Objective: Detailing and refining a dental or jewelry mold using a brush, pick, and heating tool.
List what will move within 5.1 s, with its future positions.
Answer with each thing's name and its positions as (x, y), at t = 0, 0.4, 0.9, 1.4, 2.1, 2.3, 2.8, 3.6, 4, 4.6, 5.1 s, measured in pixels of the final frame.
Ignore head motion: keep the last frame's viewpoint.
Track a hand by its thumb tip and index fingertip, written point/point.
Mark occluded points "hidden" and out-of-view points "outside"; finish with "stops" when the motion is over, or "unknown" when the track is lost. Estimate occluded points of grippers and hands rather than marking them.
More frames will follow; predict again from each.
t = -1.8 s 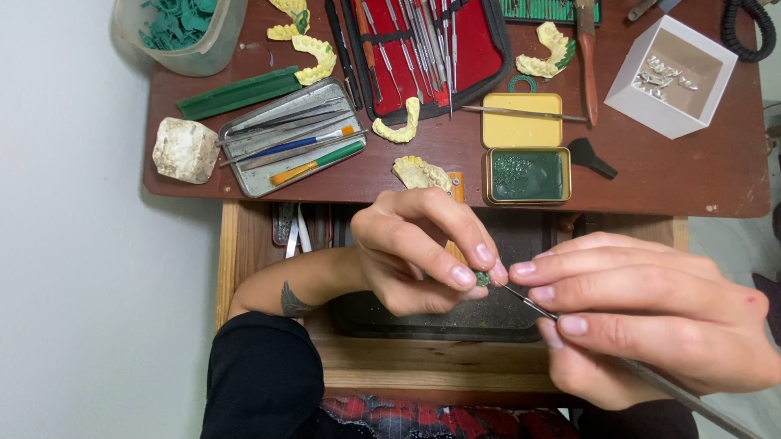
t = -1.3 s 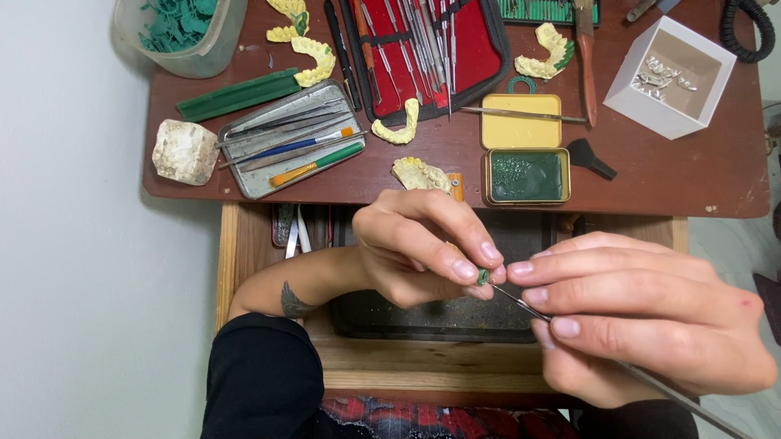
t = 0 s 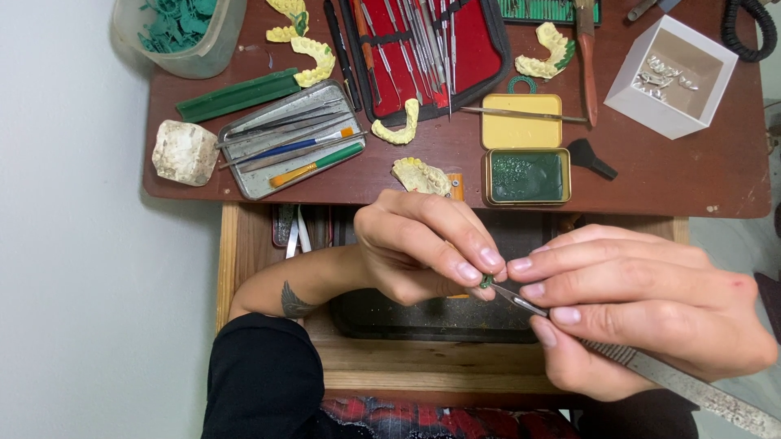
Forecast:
steel scalpel: (635, 361) (635, 349) (634, 346) (634, 346) (636, 346) (635, 346) (633, 342) (634, 348) (635, 341) (635, 355) (630, 364)
right hand: (525, 321)/(555, 316) (526, 315)/(554, 310) (528, 320)/(553, 306) (529, 320)/(557, 311) (530, 314)/(558, 307) (534, 313)/(559, 303) (533, 310)/(561, 302) (530, 310)/(560, 303) (535, 305)/(564, 297) (539, 324)/(567, 315) (530, 320)/(552, 324)

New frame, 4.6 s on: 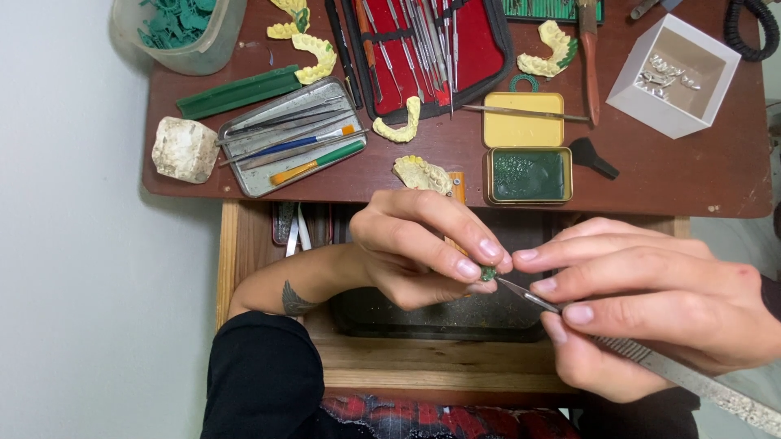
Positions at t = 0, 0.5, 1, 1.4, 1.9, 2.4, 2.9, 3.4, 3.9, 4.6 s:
steel scalpel: (639, 355) (635, 365) (635, 361) (641, 354) (647, 362) (642, 373) (641, 377) (618, 389) (619, 388) (621, 370)
left hand: (495, 290)/(474, 272) (496, 293)/(478, 276) (492, 292)/(478, 277) (490, 290)/(476, 276) (473, 292)/(471, 274) (472, 288)/(477, 267) (470, 291)/(474, 267) (476, 297)/(480, 273) (487, 296)/(484, 268) (488, 296)/(478, 273)
right hand: (542, 324)/(571, 314) (533, 320)/(556, 323) (530, 312)/(558, 318) (538, 326)/(566, 315) (551, 333)/(587, 329) (550, 344)/(578, 337) (548, 342)/(576, 335) (531, 348)/(541, 349) (531, 340)/(542, 348) (524, 330)/(552, 325)

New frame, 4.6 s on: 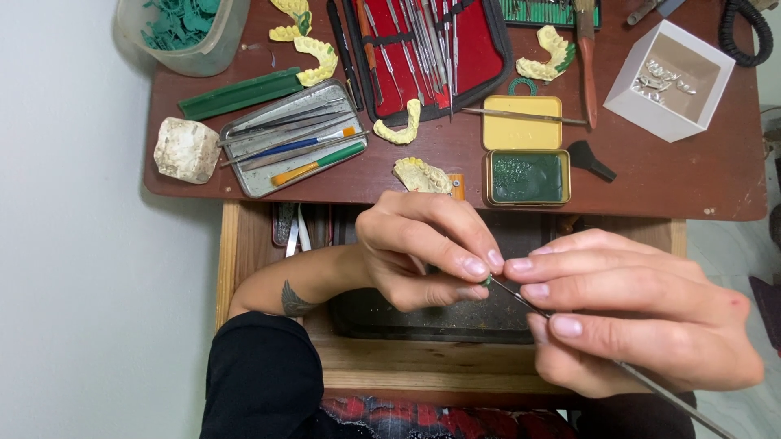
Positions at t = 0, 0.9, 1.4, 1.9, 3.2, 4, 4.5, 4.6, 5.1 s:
small green wax piece: (486, 280) (487, 281) (485, 275) (464, 218) (488, 224) (492, 205) (481, 190) (480, 187) (473, 181)
steel scalpel: (617, 363) (617, 368) (644, 371) (556, 131) (543, 148) stops
flat brush with red handle: (586, 51) (586, 51) (586, 51) (586, 51) (602, 55) (671, 274) (626, 312) (624, 303) (695, 304)
left hand: (487, 294)/(478, 271) (487, 296)/(479, 273) (488, 293)/(476, 270) (463, 234)/(452, 223) (494, 238)/(469, 213) (482, 223)/(485, 193) (464, 191)/(481, 179) (464, 191)/(483, 180) (467, 194)/(482, 174)
right hand: (523, 327)/(551, 322) (524, 343)/(549, 332) (549, 327)/(575, 331) (578, 112)/(564, 94) (575, 81)/(600, 71) outside/(780, 313) (691, 391)/(740, 380) (671, 369)/(722, 364) (777, 400)/outside

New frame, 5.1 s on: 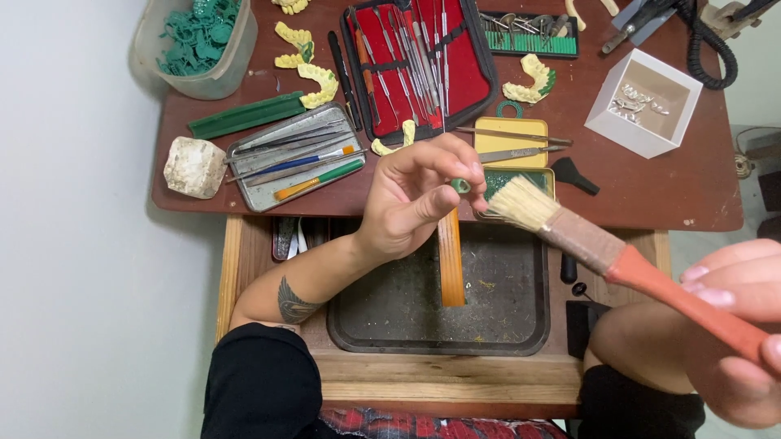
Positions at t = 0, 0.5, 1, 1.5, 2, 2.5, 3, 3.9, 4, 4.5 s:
small green wax piece: (460, 185) (477, 179) (475, 175) (479, 174) (477, 174) (475, 173) (473, 173) (433, 168) (430, 167) (412, 165)
flat brush with red handle: (641, 274) (606, 263) (570, 264) (569, 264) (583, 248) (561, 252) (580, 281) (560, 246) (560, 237) (629, 213)
left hand: (455, 196)/(468, 179) (470, 188)/(481, 172) (472, 184)/(484, 170) (476, 182)/(489, 168) (475, 186)/(488, 169) (461, 180)/(470, 160) (466, 175)/(474, 169) (474, 185)/(488, 174) (472, 172)/(484, 163) (377, 105)/(375, 100)
right hand: (739, 380)/(760, 340) (662, 381)/(675, 341) (634, 353)/(638, 299) (616, 351)/(624, 332) (602, 330)/(634, 328) (586, 332)/(603, 319) (632, 380)/(652, 354) (599, 327)/(622, 317) (604, 322)/(627, 304) (682, 312)/(715, 285)

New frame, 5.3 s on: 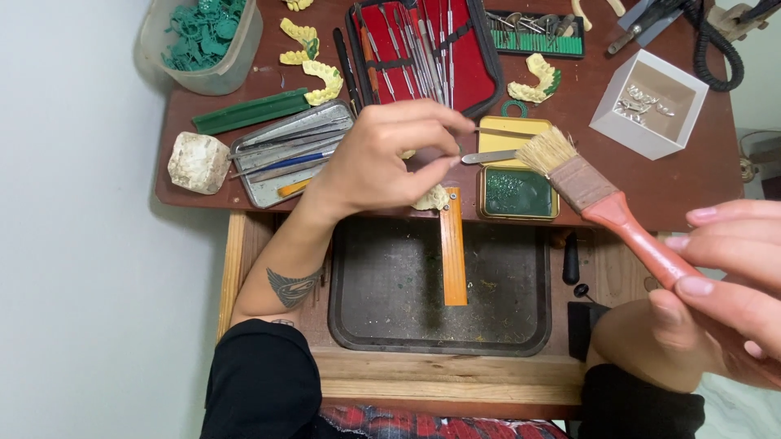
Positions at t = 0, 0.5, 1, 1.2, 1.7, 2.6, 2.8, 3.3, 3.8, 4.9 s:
small green wax piece: hidden hidden hidden hidden (488, 190) hidden hidden (485, 218) (475, 236) (459, 189)
flat brush with red handle: (614, 216) (575, 223) (576, 233) (574, 237) (587, 216) (605, 226) (625, 235) (634, 124) (592, 53) (575, 78)
left hand: (453, 155)/(452, 160) (473, 176)/(470, 177) (489, 197)/(483, 206) (495, 200)/(488, 207) (495, 202)/(489, 204) (490, 211)/(497, 210) (498, 218)/(489, 210) (497, 231)/(476, 211) (487, 256)/(465, 235) (459, 207)/(448, 183)
right hand: (663, 313)/(688, 287) (611, 294)/(631, 276) (640, 297)/(655, 286) (636, 297)/(651, 287) (656, 280)/(672, 271) (712, 282)/(706, 266) (766, 308)/(740, 281) (683, 154)/(698, 148) (597, 84)/(591, 70) (526, 143)/(526, 129)

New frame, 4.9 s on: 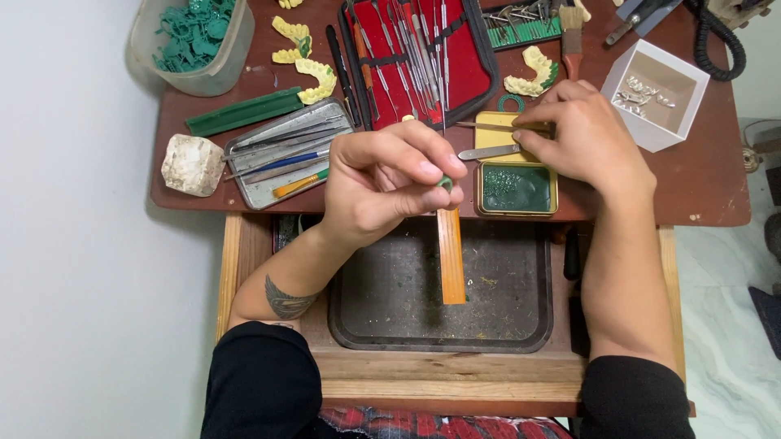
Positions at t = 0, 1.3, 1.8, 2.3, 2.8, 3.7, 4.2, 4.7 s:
small green wax piece: (444, 183) (396, 140) (389, 134) (387, 133) (387, 135) (381, 126) (427, 182) (455, 224)
steel dental pick: hidden hidden hidden hidden hidden (449, 18) (657, 217) (751, 157)
left hand: (445, 202)/(432, 177) (409, 158)/(384, 138) (403, 152)/(377, 131) (399, 152)/(373, 132) (399, 153)/(375, 131) (388, 144)/(369, 126) (435, 206)/(411, 182) (464, 244)/(438, 224)
right hand: (520, 135)/(520, 121) (445, 99)/(439, 63) (441, 99)/(461, 54) (446, 94)/(443, 82) (429, 119)/(423, 99) (426, 44)/(424, 48) (651, 224)/(669, 201) (740, 141)/(662, 186)

